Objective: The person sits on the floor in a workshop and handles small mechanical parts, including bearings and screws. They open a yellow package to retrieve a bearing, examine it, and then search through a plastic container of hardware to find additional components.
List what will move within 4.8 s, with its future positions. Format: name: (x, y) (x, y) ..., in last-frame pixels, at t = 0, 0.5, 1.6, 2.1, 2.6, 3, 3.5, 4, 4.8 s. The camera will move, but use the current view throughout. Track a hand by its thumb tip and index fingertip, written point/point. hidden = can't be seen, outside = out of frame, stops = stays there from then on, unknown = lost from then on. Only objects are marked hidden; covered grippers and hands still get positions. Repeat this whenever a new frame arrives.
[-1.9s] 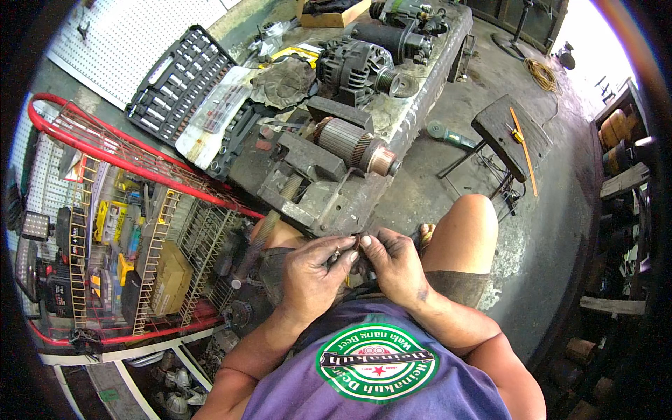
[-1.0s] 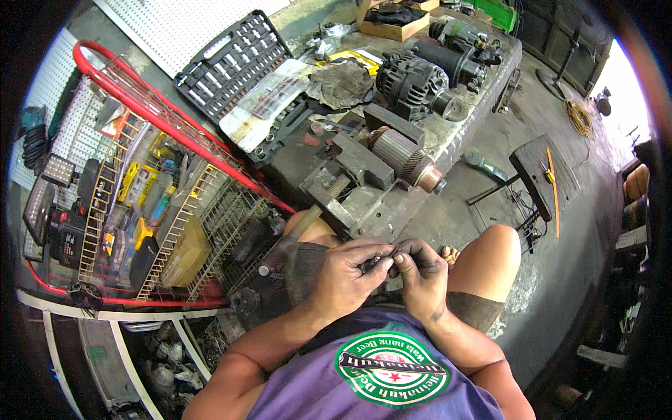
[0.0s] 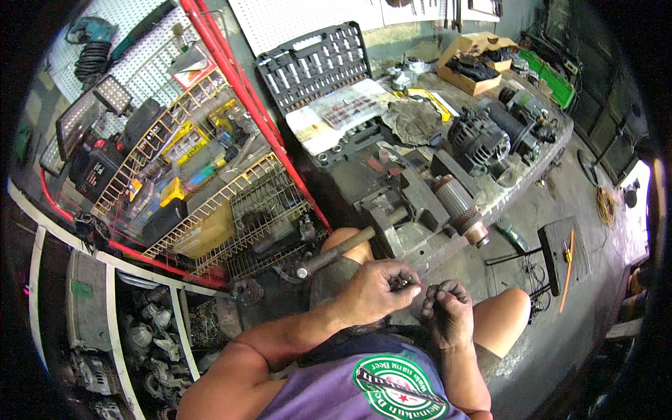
left hand: (418, 291)/(417, 286) (420, 293)/(420, 285) (400, 282)/(410, 282) (401, 285)/(404, 277) (402, 285)/(404, 273) stops
right hand: (441, 292)/(442, 288) (422, 302)/(420, 294) (434, 296)/(431, 297) (428, 295)/(424, 298) (423, 296)/(421, 299) stops

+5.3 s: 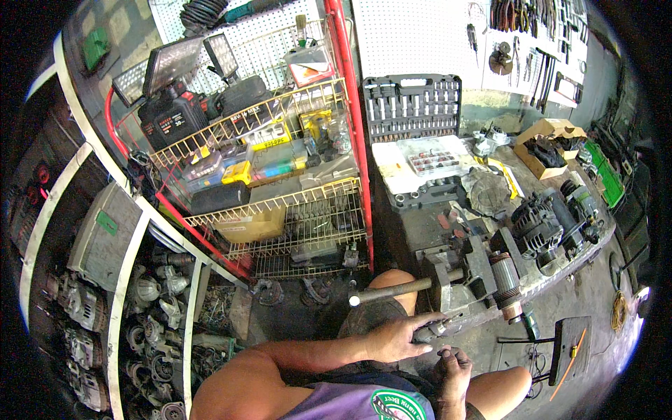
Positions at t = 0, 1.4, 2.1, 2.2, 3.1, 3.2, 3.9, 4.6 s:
dark corded rotary tool: (427, 333) (458, 264) (455, 267) (455, 265) stops
yellow accessory case with clear lid: (267, 135) (267, 135) (267, 135) (267, 135) (267, 135) (267, 135) (275, 138) (296, 184)
left hand: (429, 347)/(444, 315) (464, 227)/(457, 211) (447, 243)/(440, 244) (446, 244)/(435, 244) (249, 142)/(238, 131) (248, 141)/(237, 128) (253, 142)/(243, 127) (255, 196)/(242, 194)
right hand: (445, 353)/(440, 353) (531, 296)/(529, 299) (531, 293)/(530, 296) (531, 296)/(529, 299) (536, 326)/(536, 330) (534, 325)/(533, 330) (532, 325)/(532, 326) (551, 341)/(552, 339)

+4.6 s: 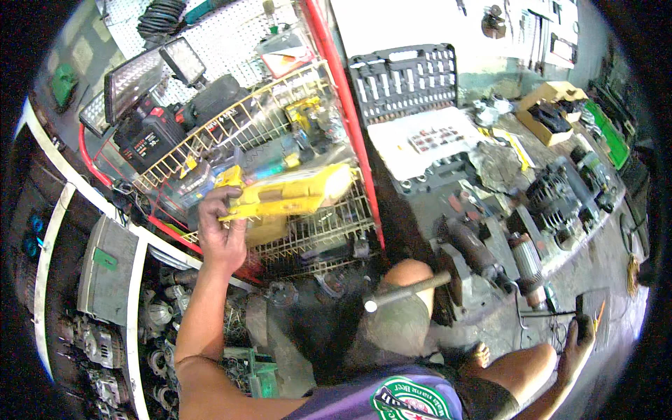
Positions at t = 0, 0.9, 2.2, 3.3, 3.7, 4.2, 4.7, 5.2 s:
yellow accessory case with clear lid: (286, 194) (421, 351) (404, 367) (408, 368) (414, 361) (418, 356) (416, 355) (409, 362)
left hand: (245, 209)/(230, 210) (399, 373)/(423, 339) (379, 351)/(389, 343) (382, 372)/(394, 361) (376, 330)/(393, 339) (392, 320)/(403, 323) (391, 317)/(401, 320) (391, 326)/(394, 330)
right hand: (574, 323)/(574, 320) (428, 372)/(420, 358) (420, 382)/(433, 352) (416, 379)/(430, 352) (428, 389)/(450, 357) (448, 361)/(449, 348) (435, 352)/(435, 340) (425, 363)/(428, 356)

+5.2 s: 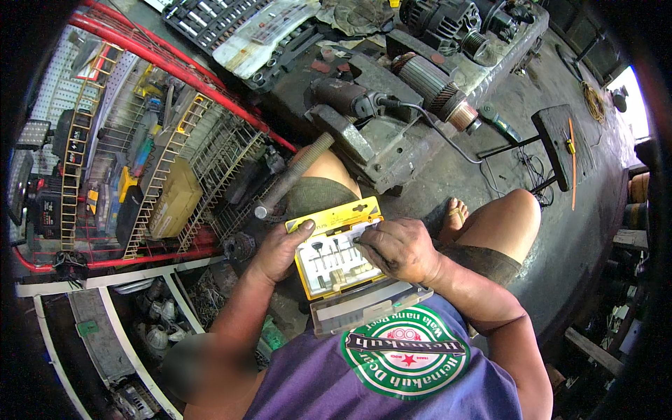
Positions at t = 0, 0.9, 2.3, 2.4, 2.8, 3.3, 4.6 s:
yellow accessory case with clear lid: (339, 255) (330, 250) (352, 269) stops
small metal mandrel bit: (358, 241) (394, 203) (347, 235) (375, 227) (380, 231) (382, 232) (382, 224)
left hand: (312, 224)/(324, 225) (291, 244)/(292, 242) (364, 240)/(366, 217) (364, 236)/(368, 214) (383, 242)/(387, 217) (385, 243)/(391, 217) (371, 227)/(371, 216)
right hand: (367, 248)/(365, 239) (399, 200)/(394, 206) (365, 222)/(356, 229) (376, 216)/(366, 226) (389, 222)/(377, 229) (390, 224)/(378, 227) (391, 231)/(398, 226)

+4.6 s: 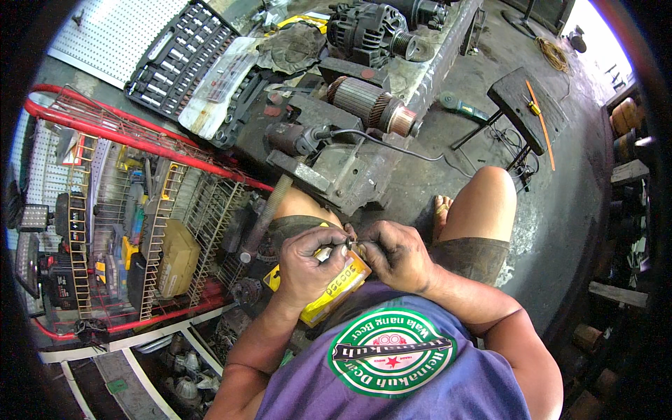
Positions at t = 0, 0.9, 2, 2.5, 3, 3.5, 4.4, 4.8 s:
yellow accessory case with clear lid: (334, 287) (334, 287) (334, 287) (321, 276) (318, 276) (311, 282) (317, 282) (310, 283)
small metal mandrel bit: (351, 245) (359, 241) (364, 226) (371, 213) (354, 233) (353, 242) (354, 251) (363, 245)
left hand: (343, 248)/(341, 240) (359, 251)/(349, 230) (342, 231)/(340, 228) (302, 288)/(281, 260) (306, 293)/(283, 263) (313, 310)/(285, 286) (328, 320)/(285, 296) (323, 339)/(305, 332)
right hand: (362, 248)/(366, 242) (365, 237)/(354, 244) (373, 225)/(366, 239) (378, 215)/(370, 223) (357, 234)/(358, 242) (357, 245)/(359, 251) (359, 253)/(362, 260) (365, 245)/(366, 253)

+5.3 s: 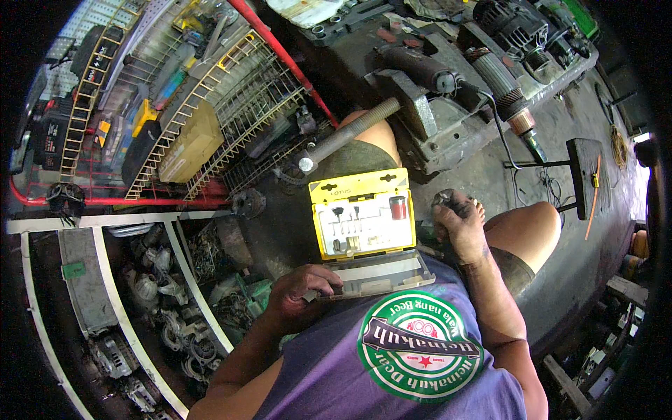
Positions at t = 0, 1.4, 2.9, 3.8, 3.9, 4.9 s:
yellow accessory case with clear lid: (364, 224) (378, 222) (399, 204) stops
small tube of red cutting discs: (398, 208) (398, 208) (396, 217) (407, 224) stops
left hand: (336, 297)/(328, 291) (335, 298)/(325, 288) (367, 245)/(362, 227) (395, 218)/(397, 208) (396, 221)/(397, 209) (388, 226)/(397, 212)
right hand: (432, 209)/(432, 206) (431, 213)/(429, 206) (392, 229)/(392, 199) (397, 237)/(393, 209) (397, 238)/(393, 210) (398, 236)/(395, 223)

